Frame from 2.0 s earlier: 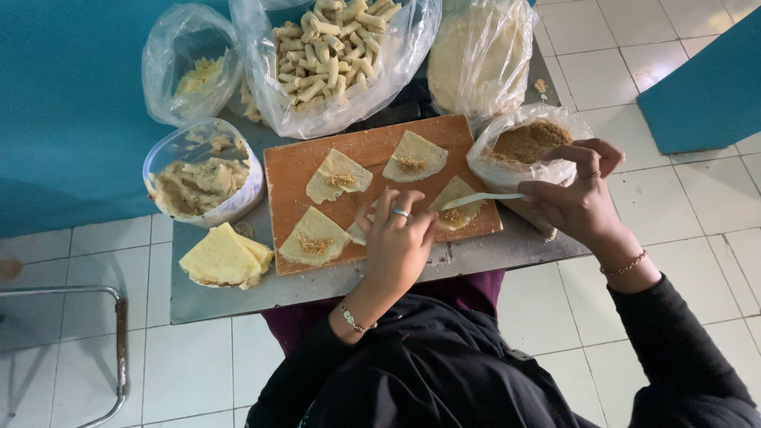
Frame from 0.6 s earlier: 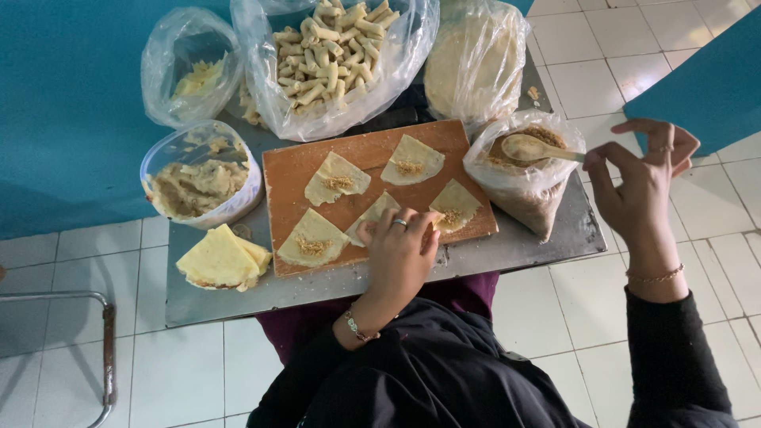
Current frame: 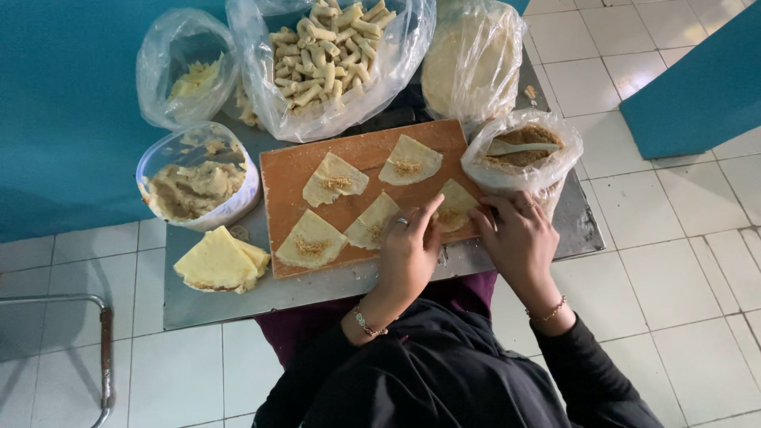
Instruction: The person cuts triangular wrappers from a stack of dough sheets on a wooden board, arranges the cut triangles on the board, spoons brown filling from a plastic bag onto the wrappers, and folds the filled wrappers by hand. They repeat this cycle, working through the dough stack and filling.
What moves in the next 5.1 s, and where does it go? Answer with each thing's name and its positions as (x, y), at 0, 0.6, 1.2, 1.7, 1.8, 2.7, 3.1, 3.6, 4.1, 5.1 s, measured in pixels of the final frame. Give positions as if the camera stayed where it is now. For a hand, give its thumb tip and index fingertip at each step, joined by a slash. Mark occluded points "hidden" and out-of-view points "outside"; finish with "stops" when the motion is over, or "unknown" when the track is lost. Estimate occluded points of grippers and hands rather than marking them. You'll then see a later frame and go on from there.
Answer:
filled triangular dough wrapper: (455, 206) (454, 203) (453, 200) (452, 199) (452, 198) (453, 199) (452, 197) (451, 194) (451, 191) (453, 185)
left hand: (437, 224)/(440, 192) (452, 219)/(462, 189) (454, 223)/(472, 189) (447, 218)/(478, 194) (448, 216)/(472, 187) (432, 214)/(435, 211) (447, 208)/(435, 201) (434, 207)/(433, 206) (439, 203)/(440, 193) (434, 196)/(437, 186)
right hand: (474, 211)/(485, 198) (473, 206)/(480, 198) (477, 207)/(481, 183) (477, 224)/(480, 192) (472, 224)/(479, 182) (472, 209)/(464, 199) (457, 215)/(458, 204) (459, 206)/(456, 195) (457, 208)/(455, 195) (469, 203)/(454, 178)

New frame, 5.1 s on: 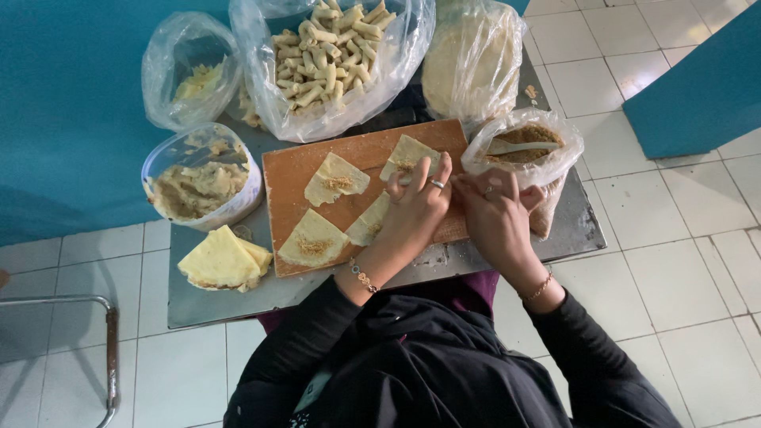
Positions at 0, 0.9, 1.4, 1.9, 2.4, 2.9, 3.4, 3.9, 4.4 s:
filled triangular dough wrapper: (454, 184) (455, 172) (456, 165) (372, 33) hidden hidden hidden hidden hidden
left hand: (435, 196)/(438, 186) (431, 180)/(441, 143) (352, 218)/(353, 191) (360, 231)/(351, 221) (364, 233)/(354, 228) (371, 231)/(366, 228) (382, 228)/(377, 209) (392, 224)/(392, 213) (394, 227)/(389, 223)
right hand: (471, 202)/(455, 178) (466, 200)/(456, 166) (452, 171)/(453, 157) (362, 44)/(370, 13) (417, 232)/(425, 216) (406, 223)/(415, 213) (412, 218)/(413, 197) (406, 223)/(414, 194) (402, 227)/(410, 198)

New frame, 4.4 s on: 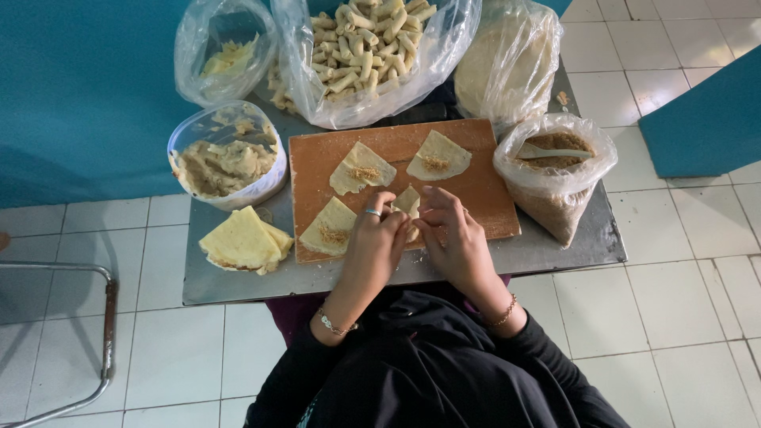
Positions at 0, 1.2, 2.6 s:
left hand: (410, 223)/(404, 218) (397, 236)/(406, 223) (395, 224)/(397, 216)
right hand: (418, 224)/(429, 195) (416, 248)/(421, 202) (423, 223)/(416, 212)

